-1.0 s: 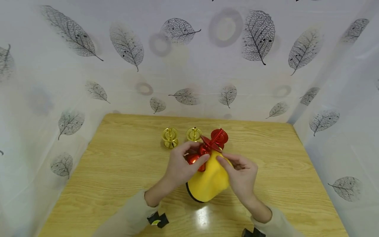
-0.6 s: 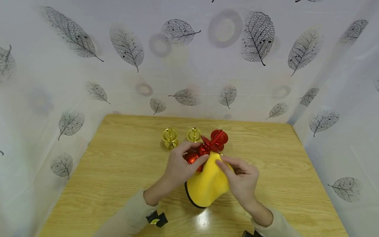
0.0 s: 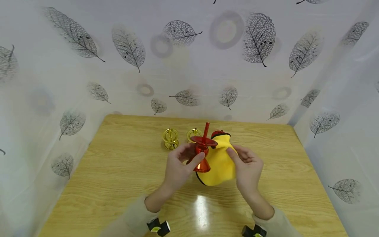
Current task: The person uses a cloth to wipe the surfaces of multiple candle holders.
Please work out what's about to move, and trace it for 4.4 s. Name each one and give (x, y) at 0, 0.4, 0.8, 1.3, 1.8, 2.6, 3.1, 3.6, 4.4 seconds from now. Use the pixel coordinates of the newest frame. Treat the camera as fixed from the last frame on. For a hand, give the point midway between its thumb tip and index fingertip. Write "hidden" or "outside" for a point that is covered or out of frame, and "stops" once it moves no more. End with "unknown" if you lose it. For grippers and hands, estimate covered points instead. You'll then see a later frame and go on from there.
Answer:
right hand: (230, 148) (231, 144) (220, 149) (219, 150) (215, 158) (214, 159) (219, 155) stops

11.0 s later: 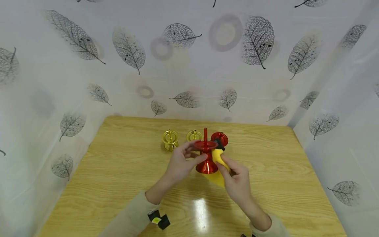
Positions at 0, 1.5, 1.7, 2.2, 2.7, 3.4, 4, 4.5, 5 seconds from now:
red candle holder: (206, 155) (204, 155) (205, 156) (207, 157) (202, 154) (198, 159) (163, 150) (142, 143) (140, 141)
yellow cloth with black trim: (219, 162) (215, 160) (218, 163) (219, 168) (213, 159) (217, 171) (236, 169) (246, 166) (247, 165)
left hand: (205, 149) (202, 148) (203, 149) (204, 150) (201, 148) (196, 153) (159, 146) (138, 141) (136, 139)
right hand: (217, 160) (214, 163) (219, 160) (218, 157) (213, 163) (223, 160) (242, 156) (250, 155) (253, 155)

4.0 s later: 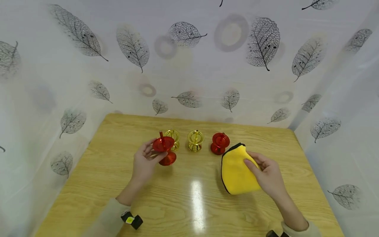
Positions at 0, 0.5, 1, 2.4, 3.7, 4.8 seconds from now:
red candle holder: (165, 149) (143, 142) (142, 140) (149, 139) stops
yellow cloth with black trim: (239, 170) (249, 167) (250, 167) (252, 168) (252, 169) (240, 170)
gold candle holder: (172, 139) (172, 139) (172, 139) (172, 139) (171, 139) (181, 151)
left hand: (161, 146) (139, 140) (137, 138) (146, 146) (171, 138) (183, 150)
right hand: (244, 158) (253, 157) (256, 156) (259, 156) (259, 158) (252, 158)

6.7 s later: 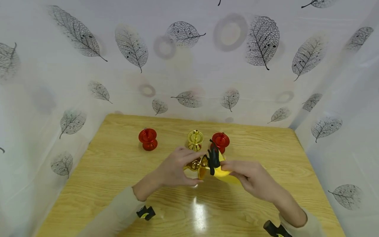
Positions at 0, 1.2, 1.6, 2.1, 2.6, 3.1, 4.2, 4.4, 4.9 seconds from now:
yellow cloth with black trim: (221, 169) (220, 172) (215, 173) (219, 182) (219, 188) (221, 187) (215, 179) (218, 176) (213, 174)
left hand: (205, 169) (203, 167) (207, 170) (206, 170) (210, 173) (204, 164) (205, 161) (204, 160) (208, 160)
right hand: (224, 172) (226, 175) (213, 178) (218, 175) (220, 166) (230, 162) (217, 163) (221, 161) (211, 166)

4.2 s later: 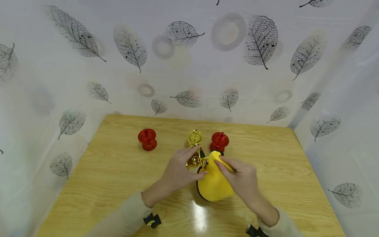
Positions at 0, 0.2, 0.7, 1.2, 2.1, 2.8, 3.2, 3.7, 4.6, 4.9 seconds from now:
yellow cloth with black trim: (215, 178) (217, 176) (212, 173) (218, 172) (209, 167) (212, 163) (213, 177) (213, 176) (219, 189) (224, 177)
right hand: (216, 163) (221, 161) (210, 166) (224, 158) (212, 170) (217, 171) (214, 172) (216, 174) (224, 170) (233, 161)

